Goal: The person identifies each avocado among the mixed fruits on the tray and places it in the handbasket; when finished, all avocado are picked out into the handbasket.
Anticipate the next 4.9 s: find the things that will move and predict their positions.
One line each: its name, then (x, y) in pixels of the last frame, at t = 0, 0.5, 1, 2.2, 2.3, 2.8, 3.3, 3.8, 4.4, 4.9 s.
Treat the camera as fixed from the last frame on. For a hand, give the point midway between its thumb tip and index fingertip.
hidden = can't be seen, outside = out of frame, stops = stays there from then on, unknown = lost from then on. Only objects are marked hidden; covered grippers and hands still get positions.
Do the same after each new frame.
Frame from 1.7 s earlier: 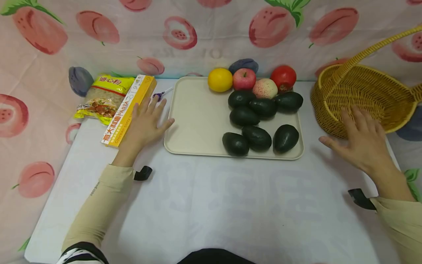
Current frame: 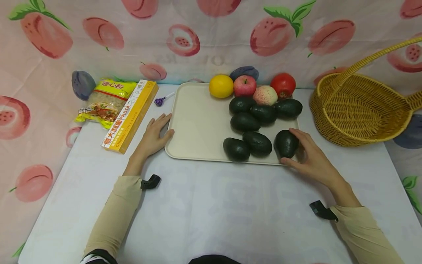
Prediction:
dark green avocado: (286, 144) (296, 138) (321, 126) (352, 112) (352, 111) (342, 109) (338, 109) (337, 109) stops
right hand: (286, 146) (297, 141) (322, 129) (354, 113) (353, 111) (343, 106) (335, 107) (334, 107) (342, 101) (339, 105)

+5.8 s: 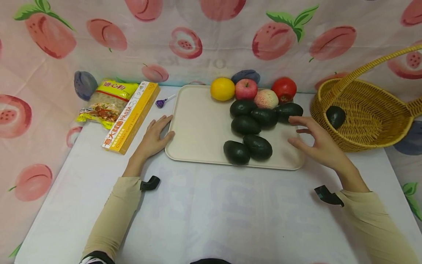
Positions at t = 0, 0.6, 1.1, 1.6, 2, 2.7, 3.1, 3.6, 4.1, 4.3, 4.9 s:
dark green avocado: (258, 147) (258, 147) (258, 147) (258, 147) (262, 143) (282, 131) (294, 126) (323, 118) (349, 116) (358, 116) (355, 127)
right hand: (290, 131) (267, 145) (261, 148) (259, 148) (264, 145) (284, 133) (297, 128) (324, 121) (353, 118) (360, 117) (357, 125)

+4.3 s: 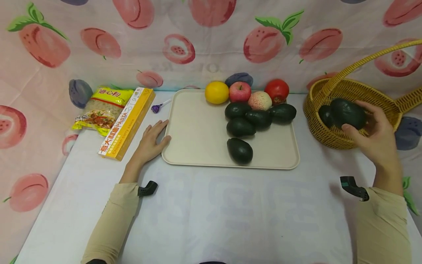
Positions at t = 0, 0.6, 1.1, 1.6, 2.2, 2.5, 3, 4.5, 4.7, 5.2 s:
dark green avocado: (348, 114) (347, 125) (342, 126) (338, 125) (336, 127) (338, 129) stops
right hand: (350, 115) (348, 123) (342, 126) (336, 125) (332, 125) (334, 122) (335, 118) (275, 140) (267, 144) (254, 149)

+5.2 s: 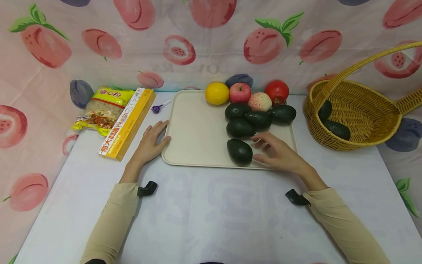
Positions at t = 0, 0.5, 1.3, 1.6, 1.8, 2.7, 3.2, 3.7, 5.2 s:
dark green avocado: (240, 152) (240, 151) (243, 145) (255, 136) (264, 131) (299, 117) (325, 111) (344, 113) (345, 112)
right hand: (254, 149) (244, 154) (243, 148) (256, 138) (264, 133) (300, 119) (327, 114) (347, 112) (347, 107)

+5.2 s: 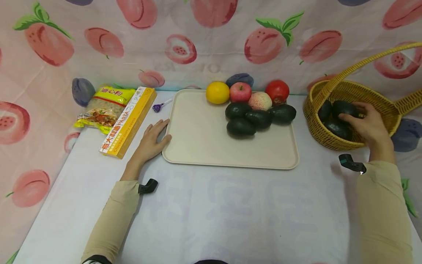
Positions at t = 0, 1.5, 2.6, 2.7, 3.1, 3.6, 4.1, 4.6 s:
right hand: (347, 107) (353, 103) (317, 115) (313, 116) (303, 116) (293, 110) (287, 109) (286, 111)

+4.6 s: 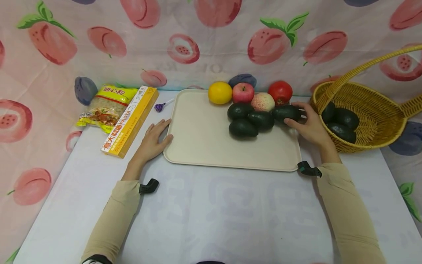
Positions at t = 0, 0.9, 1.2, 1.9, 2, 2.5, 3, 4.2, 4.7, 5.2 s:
dark green avocado: (287, 114) (306, 110) (316, 110) (343, 106) (348, 106) (369, 106) (375, 112) (371, 115) (367, 119) (365, 117)
right hand: (289, 112) (309, 108) (319, 108) (347, 104) (352, 104) (373, 104) (379, 110) (377, 113) (370, 115) (369, 111)

